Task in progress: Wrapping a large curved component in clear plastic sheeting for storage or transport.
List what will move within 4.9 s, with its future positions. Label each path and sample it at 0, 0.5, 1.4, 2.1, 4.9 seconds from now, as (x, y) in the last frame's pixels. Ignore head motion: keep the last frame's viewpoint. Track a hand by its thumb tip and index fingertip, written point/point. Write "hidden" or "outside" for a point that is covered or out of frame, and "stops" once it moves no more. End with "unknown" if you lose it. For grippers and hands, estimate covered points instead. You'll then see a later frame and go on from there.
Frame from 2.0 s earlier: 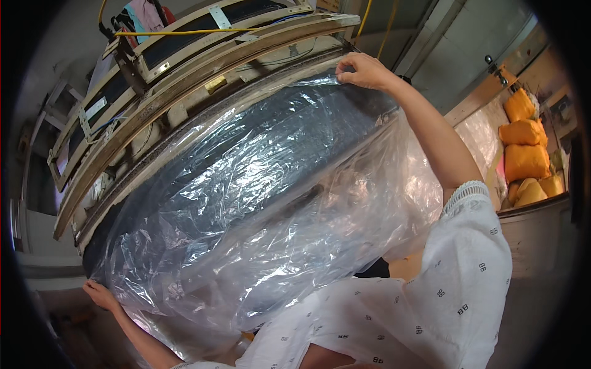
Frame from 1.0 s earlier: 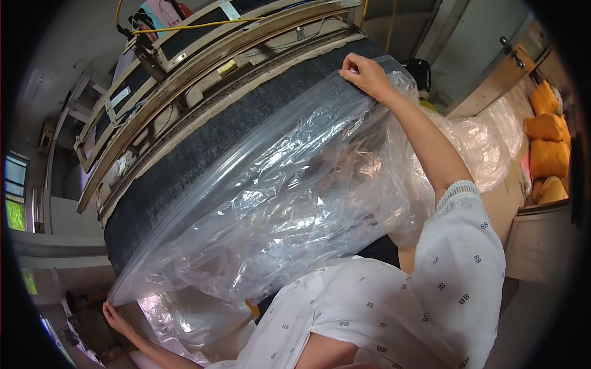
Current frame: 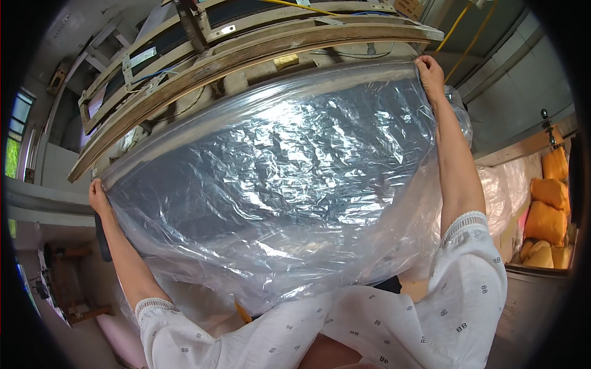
clear plastic sheet: (282, 184) (288, 176) (335, 218) (397, 233) (344, 270)
long wooden sealing press frame: (235, 57) (252, 76) (239, 49) stops
left hand: (98, 179)/(99, 178) (90, 189)/(94, 187) (258, 127)/(248, 95) (105, 219)/(106, 218) (117, 186)/(116, 186)
right hand: (415, 61)/(417, 61) (425, 57)/(431, 63) (441, 137)/(439, 140) (488, 220)/(489, 220) unknown

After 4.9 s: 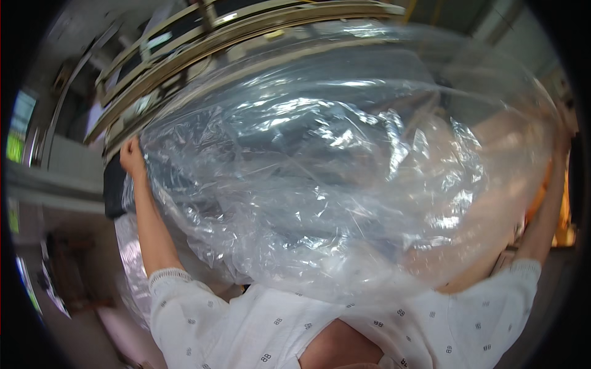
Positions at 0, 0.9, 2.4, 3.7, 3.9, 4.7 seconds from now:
clear plastic sheet: (323, 171) (305, 161) (288, 146) (274, 138) (270, 141) (337, 146)
long wooden sealing press frame: (226, 39) (226, 39) (226, 39) (239, 60) (227, 45) (225, 34)
left hand: (118, 155)/(116, 157) (97, 202)/(96, 206) (74, 242)/(76, 236) (88, 167)/(92, 168) (85, 168)/(90, 169) (368, 83)/(355, 75)
right hand: (531, 88)/(531, 79) (389, 86)/(391, 83) (386, 12)/(384, 9) (373, 34)/(381, 38) (372, 32)/(375, 38) (396, 88)/(402, 87)

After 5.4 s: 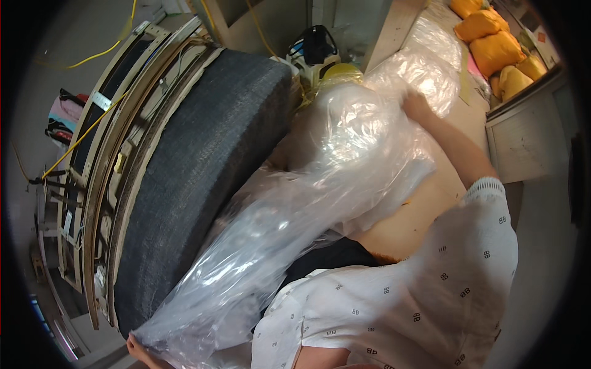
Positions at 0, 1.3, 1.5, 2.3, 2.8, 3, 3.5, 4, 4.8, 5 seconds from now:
clear plastic sheet: (291, 203) (203, 278) (205, 283) (193, 262) (211, 229) (214, 230) (212, 233) (208, 244) (194, 232) (190, 234)
left hand: (134, 327)/(137, 328) (116, 304)/(119, 307) (114, 299)/(117, 302) (115, 292)/(116, 294) (121, 305)/(123, 307) (130, 318)/(132, 319) (131, 338)/(133, 338) outside (113, 313)/(114, 311) (108, 308)/(109, 307)
right hand: (410, 110)/(411, 107) (130, 236)/(128, 230) (147, 311)/(139, 296) (262, 76)/(212, 82) (275, 63)/(266, 69) (319, 96)/(323, 91) (232, 99)/(230, 84) (220, 83)/(225, 77) (202, 57)/(207, 55) (198, 60)/(204, 57)

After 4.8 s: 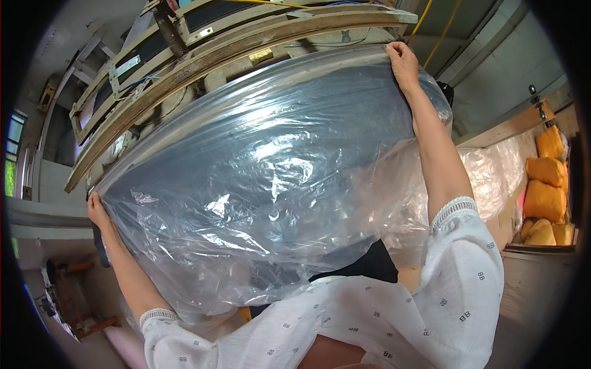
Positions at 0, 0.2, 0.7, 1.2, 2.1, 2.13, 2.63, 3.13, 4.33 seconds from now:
clear plastic sheet: (268, 180) (262, 178) (269, 174) (262, 176) (324, 205) (328, 204) (359, 186) (345, 162) (329, 195)
long wooden sealing press frame: (217, 55) (217, 55) (226, 79) (209, 52) stops
left hand: (93, 193)/(94, 191) (92, 185)/(93, 183) (85, 196)/(89, 197) (74, 206)/(75, 203) (164, 179)/(166, 168) (203, 158)/(206, 147) (359, 121)/(365, 108) (162, 126)/(170, 112) (90, 221)/(89, 220)
right hand: (387, 47)/(388, 48) (382, 45)/(384, 46) (391, 41)/(398, 46) (397, 47)/(395, 54) (355, 141)/(346, 116) (358, 144)/(349, 118) (378, 159)/(363, 121) (409, 93)/(414, 81) (480, 67)/(479, 68)

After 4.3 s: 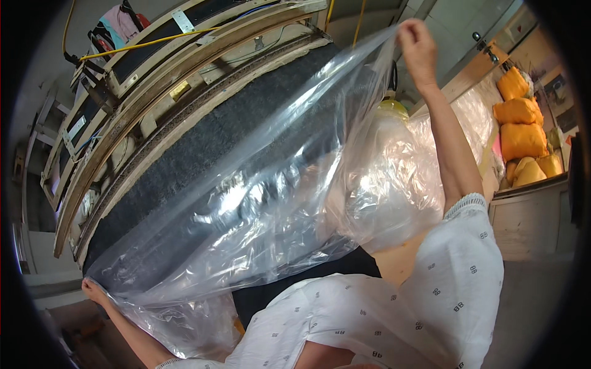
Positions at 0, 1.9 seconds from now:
clear plastic sheet: (277, 203) (182, 255)
right hand: (403, 30)/(403, 31) (368, 157)/(358, 155)

